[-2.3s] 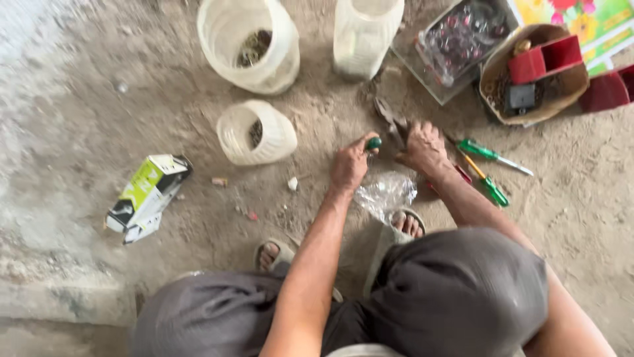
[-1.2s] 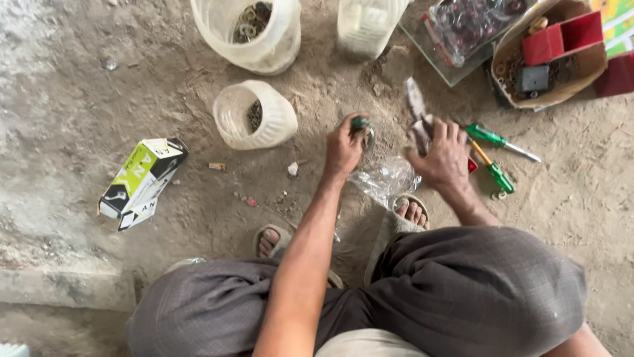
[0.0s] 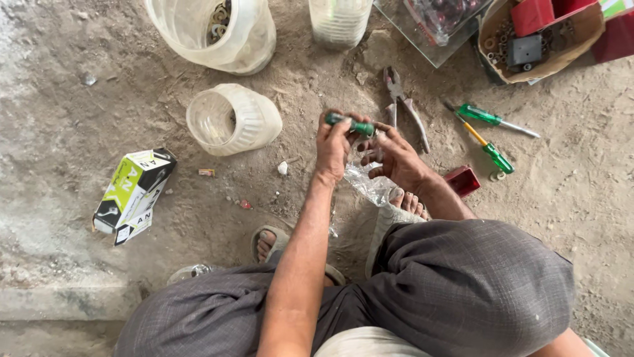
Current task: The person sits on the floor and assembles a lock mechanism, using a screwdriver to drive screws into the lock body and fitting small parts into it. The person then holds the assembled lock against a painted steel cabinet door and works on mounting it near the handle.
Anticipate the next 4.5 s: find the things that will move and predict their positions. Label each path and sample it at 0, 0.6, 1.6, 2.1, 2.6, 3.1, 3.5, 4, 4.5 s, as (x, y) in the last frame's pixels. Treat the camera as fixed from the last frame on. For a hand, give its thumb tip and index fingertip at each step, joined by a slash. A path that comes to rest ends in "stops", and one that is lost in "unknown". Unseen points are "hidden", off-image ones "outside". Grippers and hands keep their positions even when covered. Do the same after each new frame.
dark green-handled screwdriver: (352, 125) (360, 148) (329, 125) (316, 150) stops
oval chrome lock piece: (363, 147) (368, 155) (451, 112) (396, 118) (390, 115) (468, 112) hidden hidden hidden
small ribbed plastic jar of screws: (234, 120) (234, 120) (234, 120) (234, 120) (234, 120) (234, 120) (234, 120) (234, 120) (254, 129)
left hand: (347, 121)/(346, 114) (355, 127)/(352, 151) (334, 127)/(323, 128) (375, 112)/(387, 111) (383, 117)/(387, 111) (362, 111)/(363, 106) (199, 96)/(199, 95) (212, 134)/(250, 105) (227, 142)/(268, 118)
right hand: (375, 143)/(370, 130) (364, 162)/(372, 148) (463, 102)/(452, 105) (407, 119)/(402, 104) (395, 125)/(390, 115) (476, 103)/(470, 99) (447, 113)/(441, 107) (394, 113)/(386, 98) (304, 163)/(292, 159)

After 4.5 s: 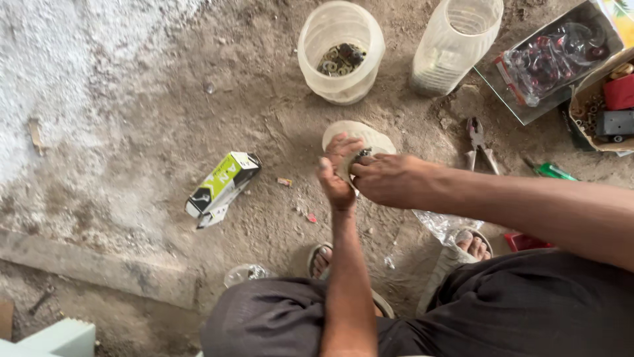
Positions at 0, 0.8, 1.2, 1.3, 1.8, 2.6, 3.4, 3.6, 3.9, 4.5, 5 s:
dark green-handled screwdriver: (393, 180) (393, 180) (393, 180) (393, 180) (393, 180) (393, 180) (393, 180) (393, 180) (393, 187) (446, 178) (464, 192)
oval chrome lock piece: hidden hidden hidden hidden (355, 121) (430, 126) (404, 166) (392, 164) (382, 162) (421, 188) (435, 190)
small ribbed plastic jar of screws: (359, 149) (359, 148) (352, 137) (354, 141) (341, 143) stops
crumpled clear plastic bag: (446, 225) (446, 225) (446, 225) (446, 225) (446, 225) (446, 225) (429, 263) (435, 253) stops
left hand: (323, 158)/(360, 144) (408, 143)/(411, 140) (339, 124)/(363, 121) (317, 128)/(347, 120) (316, 114)/(324, 104) (417, 148)/(416, 119) (399, 167)/(400, 156) (387, 165)/(389, 157) (379, 163)/(378, 152) (419, 189)/(418, 182) (431, 195)/(429, 189)
right hand: (385, 188)/(372, 184) (376, 172)/(373, 168) (370, 162)/(368, 158) (363, 153)/(360, 150) (368, 116)/(354, 100) (443, 131)/(436, 111) (424, 261)/(417, 250) (414, 224)/(408, 215) (400, 190)/(394, 182) (442, 182)/(443, 175) (442, 198)/(440, 195)

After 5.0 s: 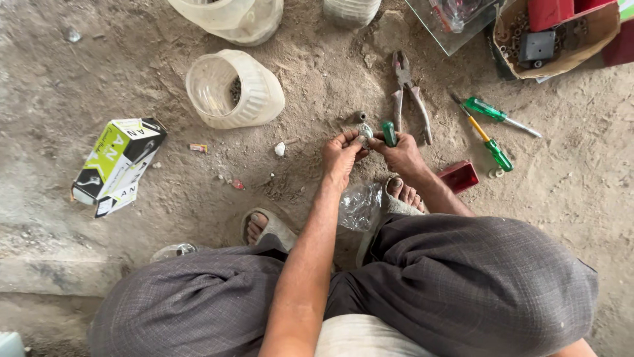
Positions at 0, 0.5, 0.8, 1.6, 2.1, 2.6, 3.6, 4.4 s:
dark green-handled screwdriver: (389, 134) (388, 126) (389, 125) (384, 120) (388, 120) (389, 121) (391, 118) (396, 118)
oval chrome lock piece: (366, 134) (366, 125) (368, 125) (371, 127) (374, 124) (376, 123) (382, 120) (385, 120)
left hand: (362, 139)/(360, 133) (362, 131)/(361, 127) (363, 131)/(362, 126) (365, 127)/(364, 125) (367, 125)/(365, 125) (369, 123)/(368, 124) (375, 119)/(375, 120) (378, 118)/(379, 120)
right hand: (372, 142)/(371, 138) (371, 134)/(370, 132) (372, 134)/(372, 132) (383, 124)/(394, 111) (384, 127)/(396, 113) (385, 126)/(397, 112) (389, 122)/(399, 109) (393, 123)/(406, 110)

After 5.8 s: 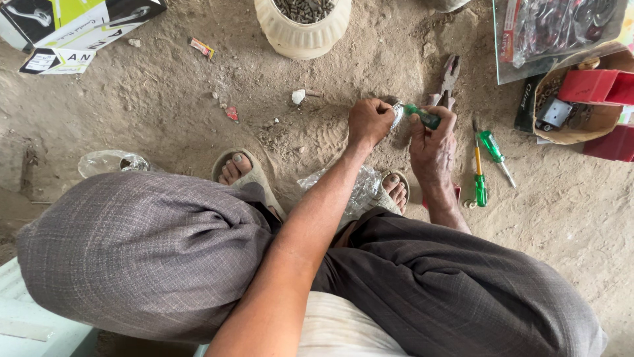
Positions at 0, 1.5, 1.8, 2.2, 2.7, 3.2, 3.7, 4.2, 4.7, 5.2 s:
left hand: (390, 112)/(391, 115) (392, 109)/(391, 117) (392, 109)/(393, 115) (392, 110)/(393, 113) (395, 109)/(396, 110) (396, 109)/(396, 111) (395, 109)/(396, 112) (396, 108)/(396, 111) (397, 111)/(398, 103) (410, 116)/(423, 104)

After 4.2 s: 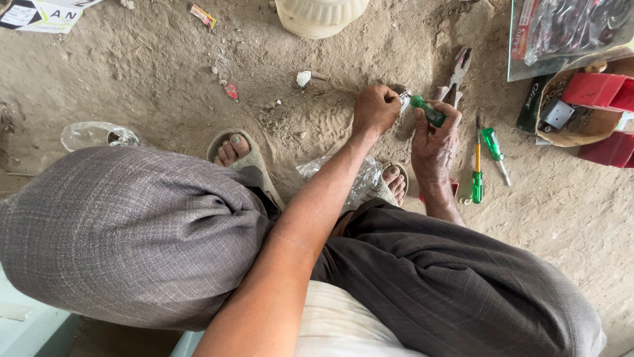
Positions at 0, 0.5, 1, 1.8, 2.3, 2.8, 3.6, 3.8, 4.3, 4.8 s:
dark green-handled screwdriver: (427, 110) (424, 108) (419, 114) (380, 40) (364, 89) (345, 75) (380, 96) (338, 83) (394, 102) hidden
oval chrome lock piece: (404, 101) (401, 101) (400, 101) (400, 100) (386, 105) (349, 98) (363, 109) (366, 111) (375, 118) hidden
small silver metal sleeve: hidden hidden hidden hidden hidden hidden hidden (391, 83) (404, 68) (404, 68)
left hand: (398, 100)/(397, 103) (399, 103)/(400, 95) (412, 109)/(426, 98) (388, 58)/(387, 47) (380, 103)/(373, 100) (352, 92)/(355, 91) (372, 88)/(371, 91) (339, 78)/(337, 76) (394, 90)/(384, 94) (389, 111)/(374, 113)
right hand: (418, 112)/(435, 108) (417, 109)/(432, 105) (413, 109)/(426, 105) (386, 112)/(416, 95) (395, 113)/(401, 104) (534, 118)/(536, 114) (483, 91)/(482, 93) (389, 83)/(391, 81) (393, 115)/(394, 94) (467, 115)/(462, 111)

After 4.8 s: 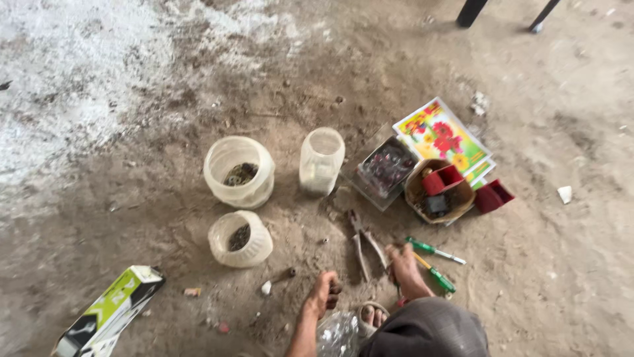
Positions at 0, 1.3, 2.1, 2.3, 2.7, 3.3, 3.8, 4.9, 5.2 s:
dark green-handled screwdriver: hidden (344, 271) (341, 268) (339, 250) (338, 249) (338, 248) (338, 248) (316, 261) (307, 264)
oval chrome lock piece: hidden (330, 267) (330, 266) (332, 247) (330, 246) (330, 246) (330, 245) (335, 247) (335, 247)
left hand: (341, 270)/(334, 278) (334, 271)/(332, 269) (330, 270)/(334, 268) (318, 269)/(320, 265) (315, 271)/(314, 268) (317, 276)/(316, 273) (317, 275)/(317, 275) (320, 262)/(318, 253) (318, 262)/(310, 254)
right hand: (380, 242)/(380, 240) (336, 281)/(337, 263) (336, 271)/(337, 267) (337, 260)/(340, 251) (336, 258)/(337, 248) (337, 258)/(336, 247) (337, 259)/(336, 246) (357, 263)/(376, 240) (362, 252)/(377, 244)

